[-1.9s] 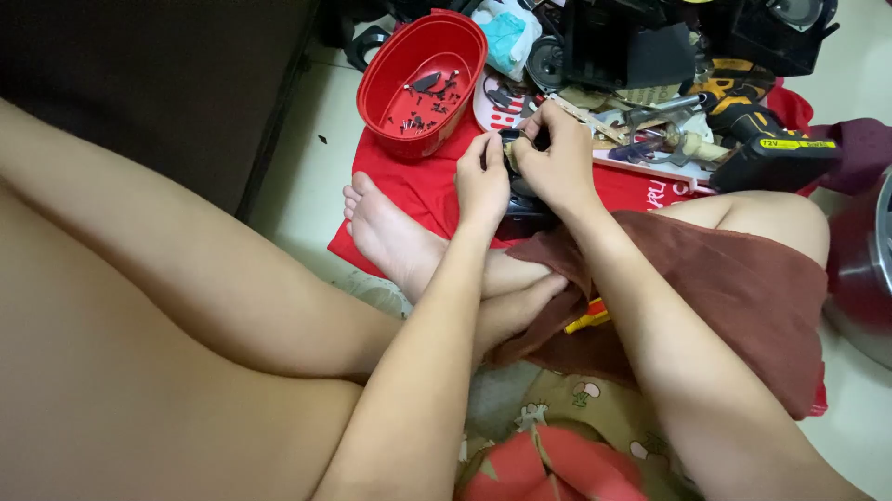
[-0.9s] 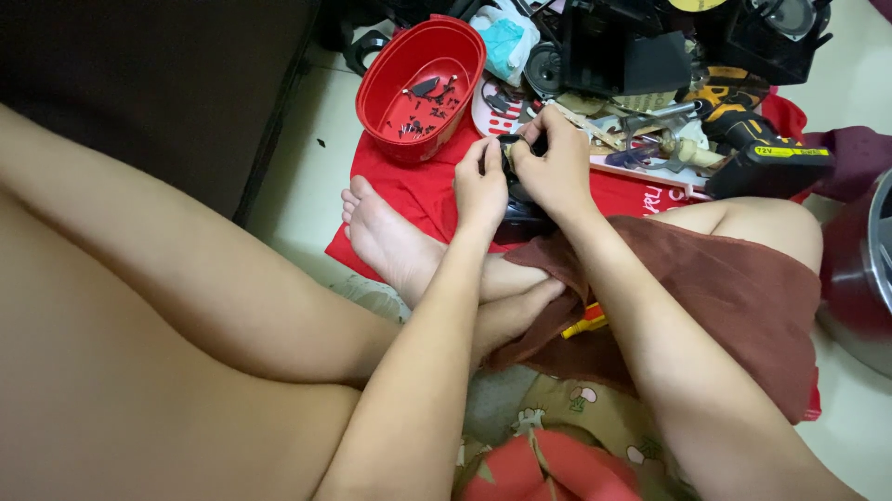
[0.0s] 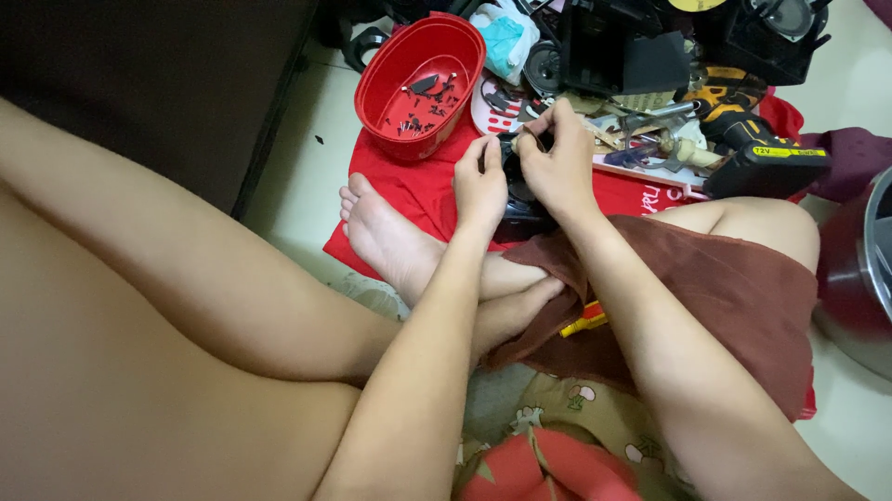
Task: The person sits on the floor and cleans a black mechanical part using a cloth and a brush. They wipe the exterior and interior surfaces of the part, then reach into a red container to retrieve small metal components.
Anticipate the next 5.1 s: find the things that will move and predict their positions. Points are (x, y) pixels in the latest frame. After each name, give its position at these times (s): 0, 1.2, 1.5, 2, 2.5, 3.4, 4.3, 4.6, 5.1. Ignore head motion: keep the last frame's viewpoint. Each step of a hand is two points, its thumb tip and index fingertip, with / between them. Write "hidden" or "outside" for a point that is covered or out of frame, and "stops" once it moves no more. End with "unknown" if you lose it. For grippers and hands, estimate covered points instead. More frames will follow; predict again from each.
small folded beige cloth: (517, 143) (524, 141) (517, 139) (515, 143) (513, 151) (515, 160) (526, 141) (520, 140) (547, 135)
right hand: (531, 138)/(536, 135) (535, 140)/(541, 140) (528, 135)/(532, 130) (527, 138)/(530, 137) (527, 142)/(532, 146) (529, 145)/(537, 152) (538, 137)/(540, 139) (531, 133)/(535, 134) (557, 130)/(566, 130)

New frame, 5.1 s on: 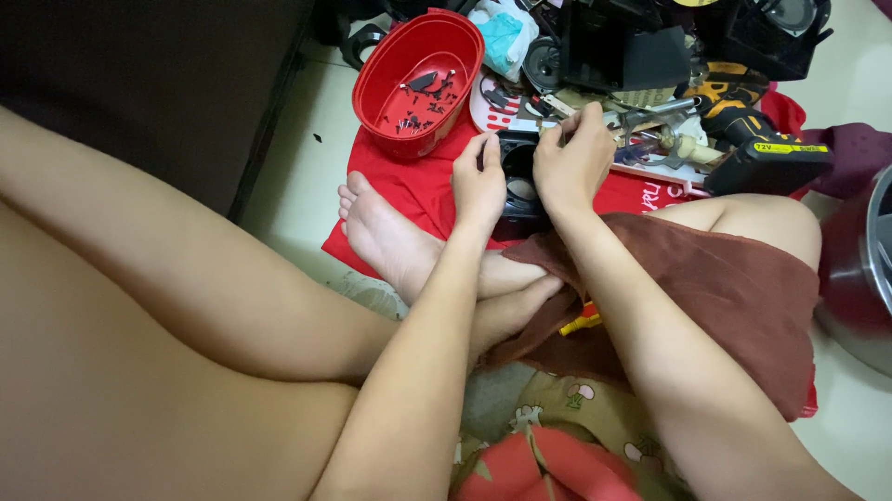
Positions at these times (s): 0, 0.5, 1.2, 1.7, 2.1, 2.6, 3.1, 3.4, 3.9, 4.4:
black plastic frame with red ring: (521, 171) (521, 172) (527, 179) (529, 176) (552, 86) (530, 159) (528, 165) (517, 164) stops
small folded beige cloth: (546, 134) (542, 133) (604, 165) (633, 179) (634, 185) (628, 184) (552, 149) (505, 146) (501, 141) (503, 155)
left hand: (494, 139)/(495, 134) (494, 139)/(495, 134) (496, 139)/(494, 137) (591, 196)/(561, 181) (564, 102)/(537, 108) (503, 154)/(495, 149) (477, 139)/(480, 141) (485, 150)/(486, 131) stops
right hand: (557, 129)/(566, 129) (554, 129)/(558, 130) (612, 156)/(621, 153) (636, 161)/(643, 162) (636, 165)/(643, 169) (632, 164)/(639, 166) (546, 138)/(561, 135) (501, 138)/(515, 140) (503, 129)/(514, 132) (501, 146)/(513, 144)

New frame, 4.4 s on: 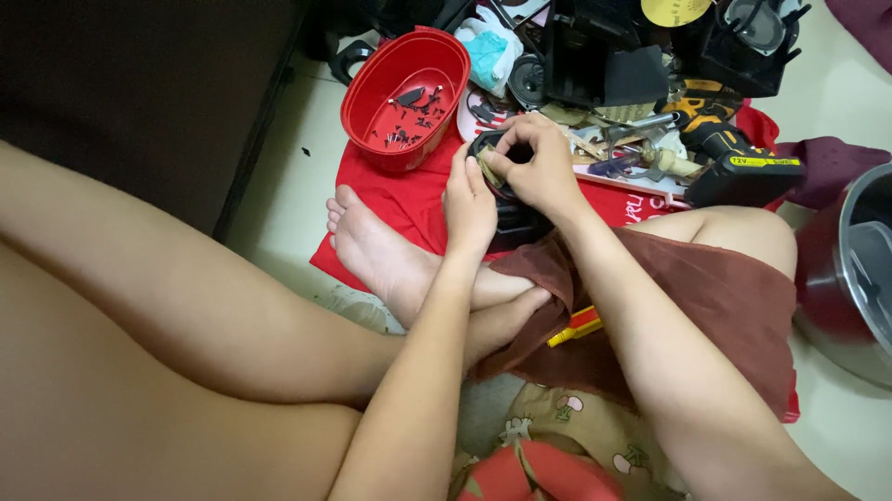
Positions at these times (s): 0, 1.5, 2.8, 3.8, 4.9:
small folded beige cloth: (489, 167) (520, 192) (531, 151) (529, 144) (511, 136)
left hand: (471, 161)/(476, 142) (489, 171)/(478, 132) (492, 173)/(481, 133) stops
right hand: (488, 158)/(500, 157) (519, 192)/(528, 185) (535, 140)/(550, 138) (530, 132)/(543, 131) (516, 126)/(530, 128)

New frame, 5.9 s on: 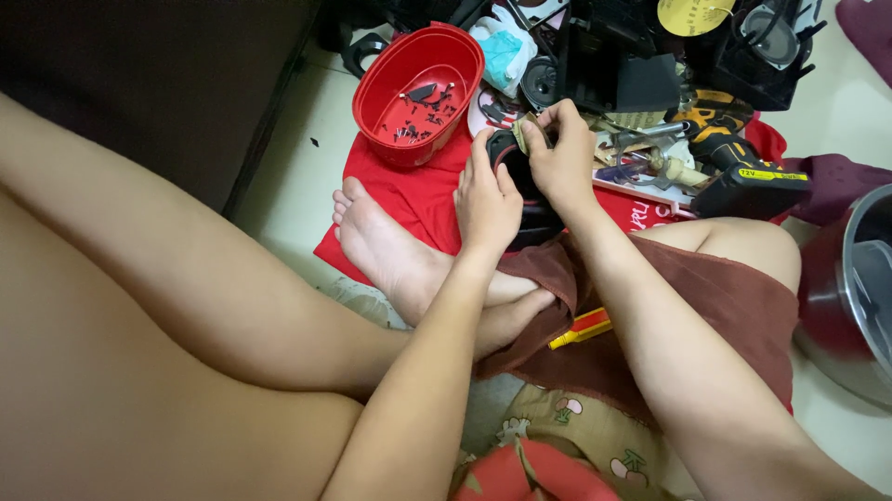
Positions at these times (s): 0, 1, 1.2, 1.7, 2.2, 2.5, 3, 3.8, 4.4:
small folded beige cloth: (523, 134) (521, 134) (521, 134) (512, 144) (506, 151) (505, 152) (510, 145) stops
right hand: (527, 124)/(539, 125) (526, 126)/(537, 126) (525, 125)/(536, 126) (514, 133)/(523, 132) (504, 145)/(513, 138) (506, 145)/(512, 139) (515, 140)/(523, 135) stops

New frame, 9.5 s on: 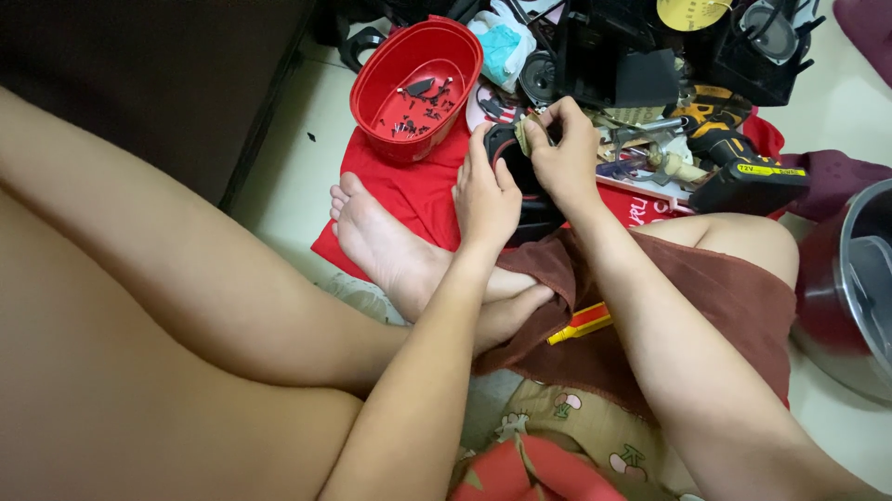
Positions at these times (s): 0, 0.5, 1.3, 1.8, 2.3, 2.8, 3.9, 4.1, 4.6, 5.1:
black plastic frame with red ring: (521, 163) (522, 164) (523, 164) (539, 162) (522, 165) (509, 183) stops
small folded beige cloth: (524, 134) (524, 133) (525, 136) (563, 134) (540, 130) (480, 159) (483, 170) stops
left hand: (501, 167)/(491, 123) (501, 167)/(490, 124) (502, 165)/(493, 123) (520, 145)/(506, 99) (479, 128)/(496, 164) (460, 143)/(479, 172) (464, 153)/(477, 181) stops
right hand: (530, 124)/(539, 125) (532, 123)/(540, 126) (531, 125)/(541, 126) (570, 123)/(584, 118) (549, 121)/(560, 122) (484, 149)/(497, 154) (480, 163)/(501, 164) stops

